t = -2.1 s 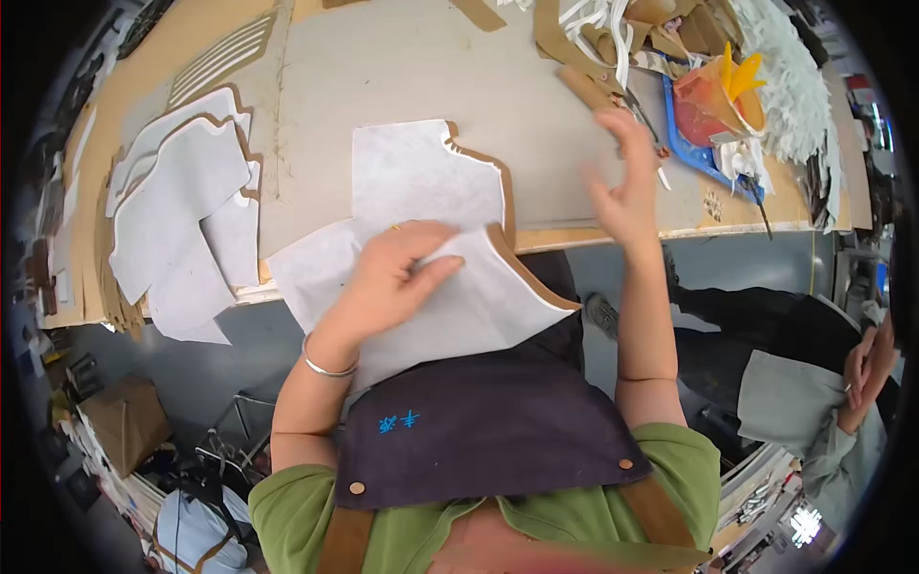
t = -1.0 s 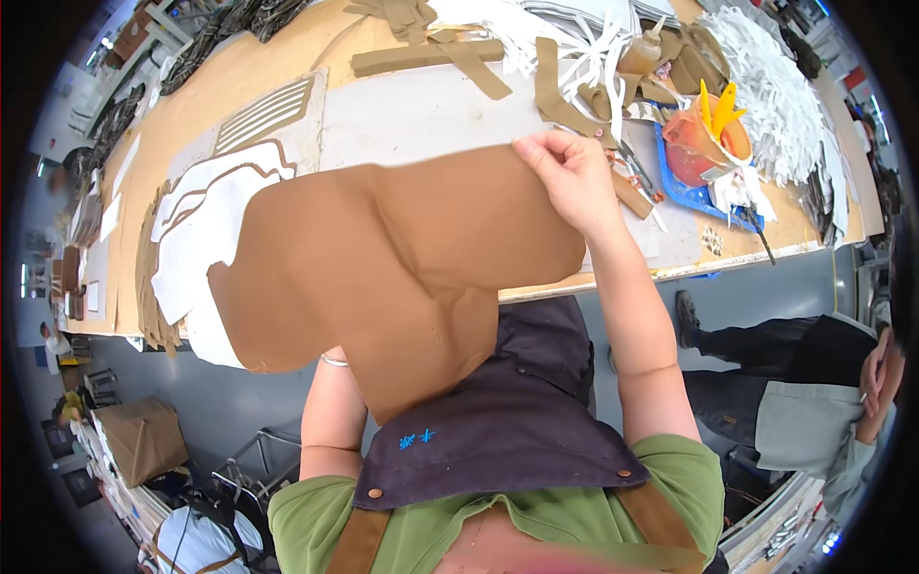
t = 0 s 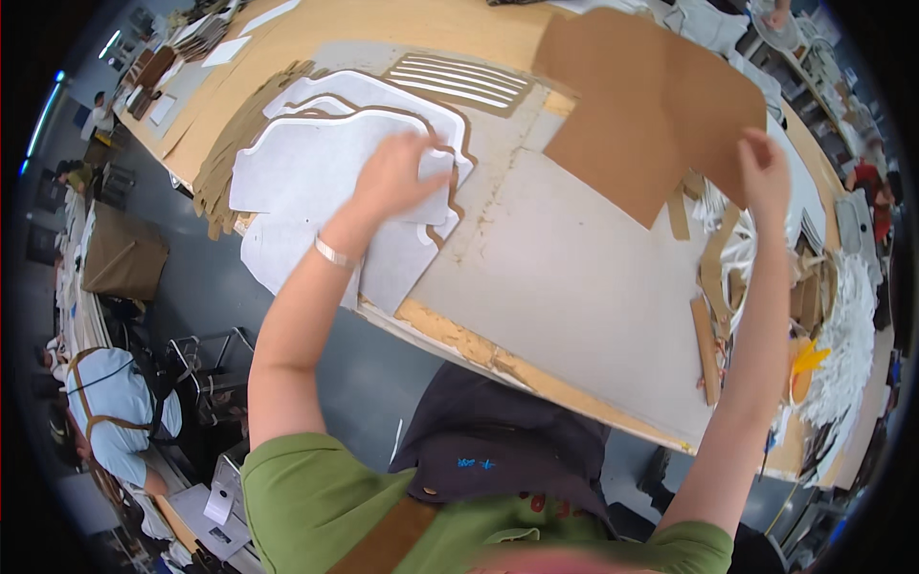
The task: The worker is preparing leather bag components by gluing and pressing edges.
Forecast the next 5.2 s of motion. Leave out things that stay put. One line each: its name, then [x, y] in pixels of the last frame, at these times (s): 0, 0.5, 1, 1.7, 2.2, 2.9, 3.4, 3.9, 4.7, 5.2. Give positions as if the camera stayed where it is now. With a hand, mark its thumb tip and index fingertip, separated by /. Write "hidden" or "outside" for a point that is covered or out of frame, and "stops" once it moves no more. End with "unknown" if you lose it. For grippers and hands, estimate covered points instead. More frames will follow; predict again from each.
brown leather panel with white backing: [649, 112] [593, 120] stops
brown leather panel with white backing: [327, 184] [295, 197] [641, 246] [609, 343] [609, 343] [524, 311] [524, 304] [650, 314] [356, 256] [175, 235]
brown leather panel with white backing: [402, 258] [402, 258] [402, 258] [402, 258] [402, 258] [402, 258] [402, 258] [402, 258] [371, 224] [357, 207]
metal snips with orange cord: [725, 359] [725, 359] [725, 359] [753, 380] [738, 397] [718, 367] [714, 376] stops
left hand: [443, 171]/[434, 140] [373, 171]/[371, 164] [582, 325]/[601, 320] [474, 400]/[477, 385] [431, 295]/[428, 247] [495, 399]/[540, 382] [593, 343]/[626, 310] [754, 235]/[746, 211] [214, 203]/[207, 181] [102, 237]/[102, 224]
right hand: [736, 142]/[740, 131] [490, 227]/[487, 221] [718, 353]/[681, 332] [750, 359]/[749, 362] [735, 392]/[734, 388] [717, 367]/[728, 355] [529, 422]/[519, 432] [591, 420]/[614, 383] [521, 336]/[518, 301] [407, 206]/[436, 174]

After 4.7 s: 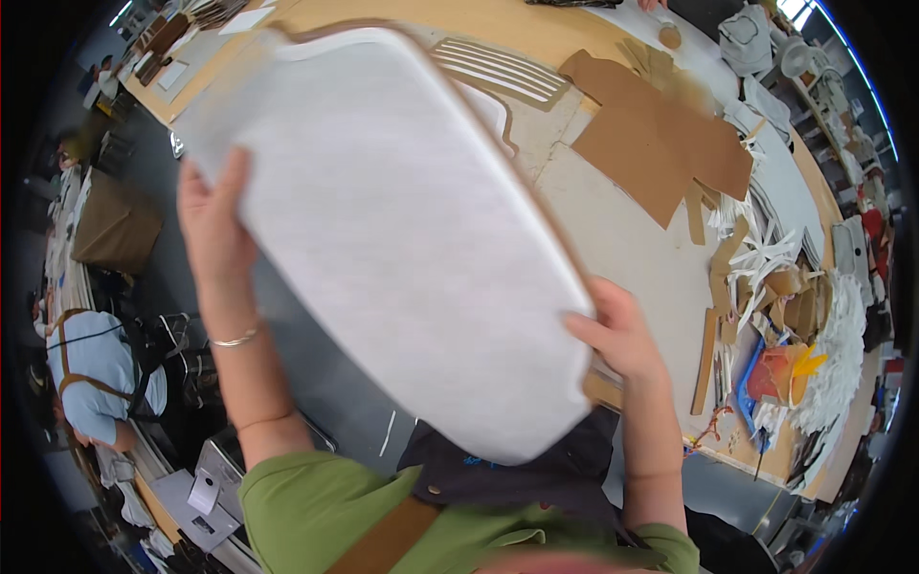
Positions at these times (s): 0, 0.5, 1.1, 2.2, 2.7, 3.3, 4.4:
brown leather panel with white backing: [395, 230] [181, 190] [259, 253] [373, 149] stops
brown leather panel with white backing: [389, 183] [378, 175] [354, 154] hidden [613, 337] [583, 317] [648, 321]
left hand: [237, 154]/[230, 131] [97, 186]/[98, 172] [195, 92]/[178, 91] [519, 210]/[482, 65] [543, 401]/[608, 330] [483, 214]/[528, 160] [638, 349]/[653, 353]
right hand: [559, 325]/[553, 290] [434, 187]/[466, 157] [482, 122]/[503, 125] unknown

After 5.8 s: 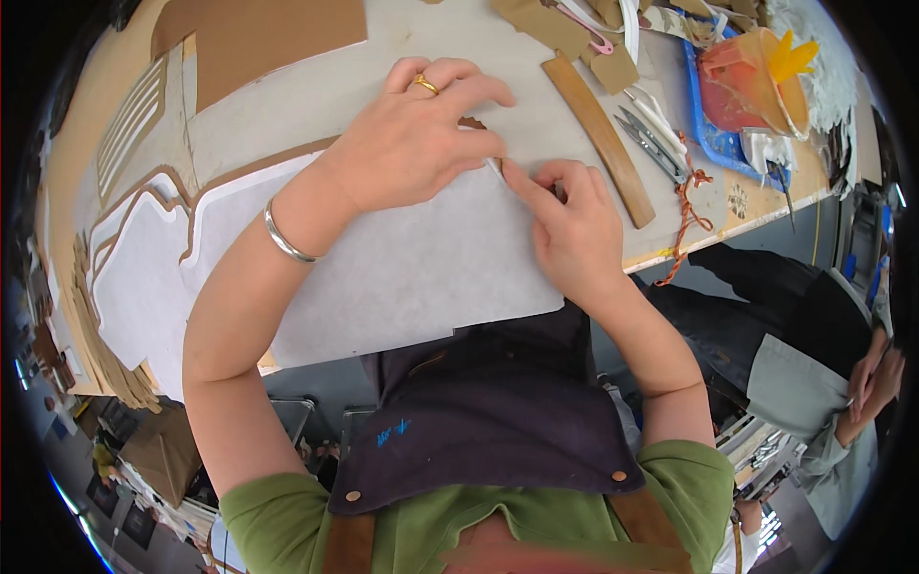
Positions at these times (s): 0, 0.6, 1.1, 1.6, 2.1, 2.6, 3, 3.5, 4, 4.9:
brown leather panel with white backing: [381, 251] [360, 254] [366, 268] [367, 261] [369, 258] [364, 261] [368, 262] [366, 262] stops
flat bamboo folding stick: [603, 136] [589, 121] [621, 186] [610, 206] [623, 225] [617, 209] [615, 194] [603, 158] [587, 122] [546, 122]
left hand: [457, 156]/[491, 151] [473, 245]/[494, 212] [492, 286]/[535, 249] [500, 265]/[527, 217] [502, 280]/[516, 225] [503, 287]/[511, 224] [503, 292]/[511, 227] [501, 297]/[510, 232] [498, 300]/[508, 237] [473, 284]/[469, 225]
right hand: [540, 208]/[510, 170] [600, 154]/[606, 103] [614, 201]/[618, 154] [586, 216]/[589, 174] [579, 234]/[568, 202] [586, 236]/[557, 211] [585, 226]/[554, 201] [578, 209]/[551, 187] [562, 196]/[534, 178] [533, 188]/[504, 178]

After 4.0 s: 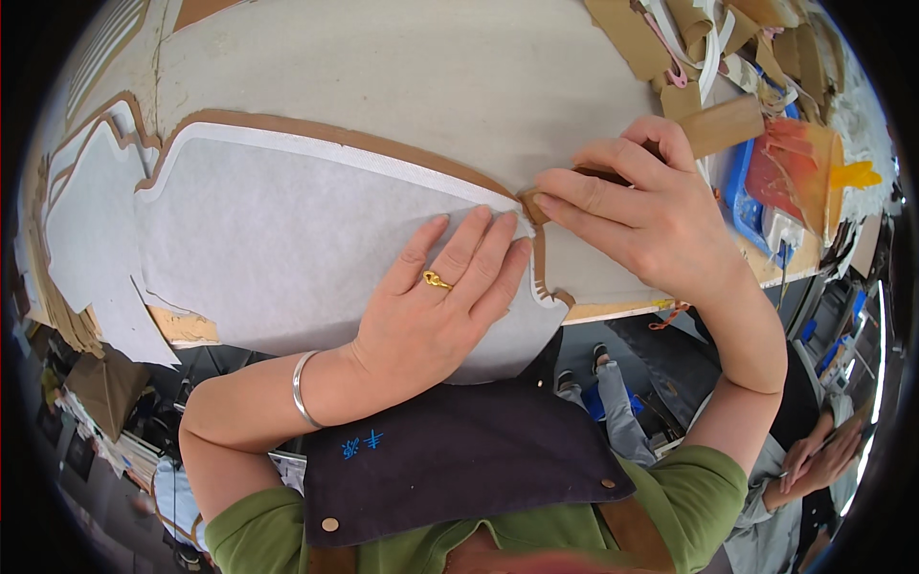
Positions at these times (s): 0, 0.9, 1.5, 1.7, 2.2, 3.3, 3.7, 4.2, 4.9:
brown leather panel with white backing: [337, 240] [331, 243] [368, 252] [365, 250] [352, 249] [377, 274] [387, 288] [370, 279] [363, 275]
flat bamboo folding stick: [646, 161] [603, 145] [662, 210] [654, 194] [612, 152] [544, 111] [579, 204] [552, 145] [541, 110]
left hand: [478, 309]/[509, 249] [457, 290]/[471, 229] [490, 314]/[528, 266] [488, 316]/[524, 267] [495, 308]/[523, 267] [372, 218]/[380, 172] [420, 267]/[430, 206] [422, 276]/[415, 200] [426, 283]/[422, 210]
right hand: [585, 224]/[561, 197] [555, 207]/[528, 187] [610, 266]/[591, 246] [585, 251]/[573, 237] [542, 211]/[516, 189] [473, 158]/[446, 140] [520, 234]/[498, 209] [491, 177]/[465, 154] [496, 162]/[465, 142]

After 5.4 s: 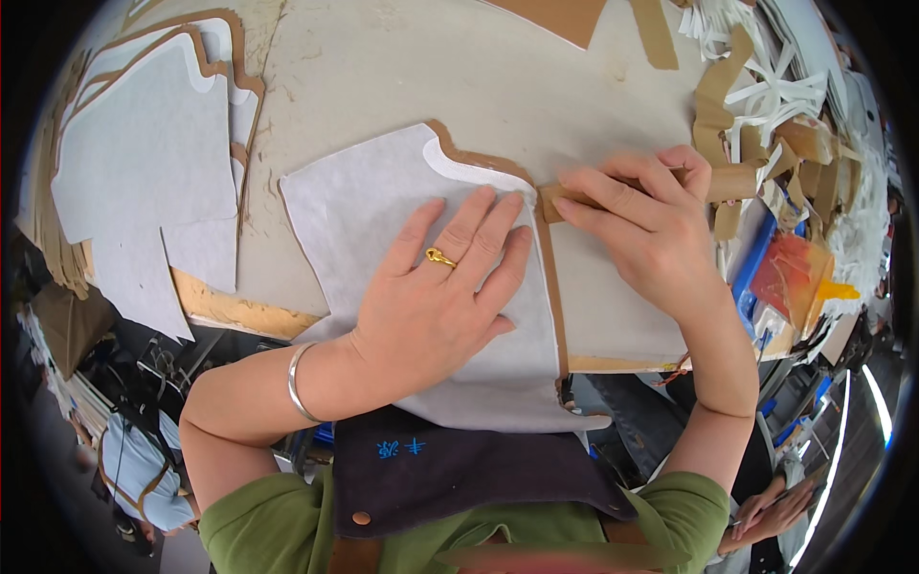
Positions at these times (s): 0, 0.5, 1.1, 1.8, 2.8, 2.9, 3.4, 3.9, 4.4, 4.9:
flat bamboo folding stick: [649, 191] [644, 162] [633, 126] [613, 95] [578, 151] [573, 158] [593, 154] [553, 242] [555, 241] [548, 244]
left hand: [492, 327]/[517, 240] [491, 331]/[513, 244] [488, 332]/[518, 245] [490, 333]/[517, 246] [493, 333]/[517, 249] [493, 330]/[515, 249] [421, 183]/[468, 149] [418, 176]/[452, 152] [414, 184]/[454, 144] [418, 175]/[457, 118]
right hand: [595, 226]/[580, 203] [588, 206]/[571, 188] [581, 192]/[557, 178] [557, 181]/[544, 169] [511, 195]/[486, 172] [507, 195]/[483, 169] [579, 171]/[581, 118] [508, 232]/[477, 168] [509, 227]/[476, 165] [499, 219]/[466, 165]

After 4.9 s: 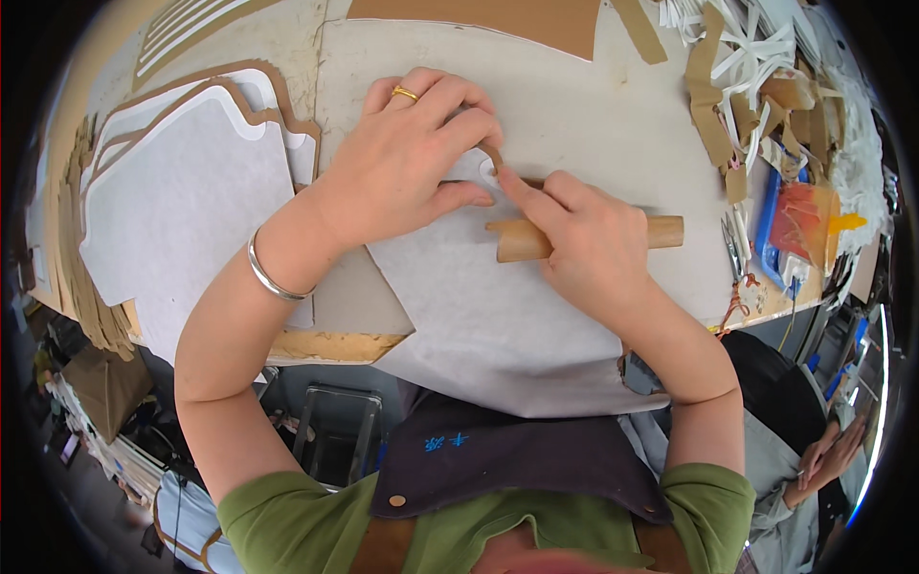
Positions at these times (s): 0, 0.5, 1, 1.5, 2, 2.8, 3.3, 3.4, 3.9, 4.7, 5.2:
brown leather panel with white backing: [495, 301] [509, 297] [511, 305] [507, 309] [506, 310] [628, 272] [591, 280] [595, 280] [593, 269] [600, 294] [602, 298]
flat bamboo folding stick: [589, 237] [617, 235] [637, 250] [638, 319] [636, 314] [706, 85] [639, 95] stops
metal snips with orange cord: [734, 250] [734, 250] [734, 250] [734, 250] [734, 250] [734, 250] [734, 250] [734, 250] [731, 243] [508, 351] [503, 341]
left hand: [465, 196]/[493, 140] [478, 195]/[520, 176] [491, 200]/[529, 178] [508, 204]/[525, 166] [520, 216]/[535, 182] [490, 299]/[458, 288] [461, 273]/[465, 233] [456, 270]/[467, 232] [433, 286]/[413, 240] [472, 332]/[470, 306] [474, 339]/[477, 311]
right hand: [542, 223]/[507, 180] [565, 226]/[543, 184] [604, 251]/[614, 210] [591, 316]/[607, 296] [599, 323]/[613, 298] [677, 126]/[682, 76] [747, 183]/[755, 167] [758, 234]/[763, 222] [720, 242]/[725, 239] [491, 339]/[505, 311] [498, 322]/[511, 307]

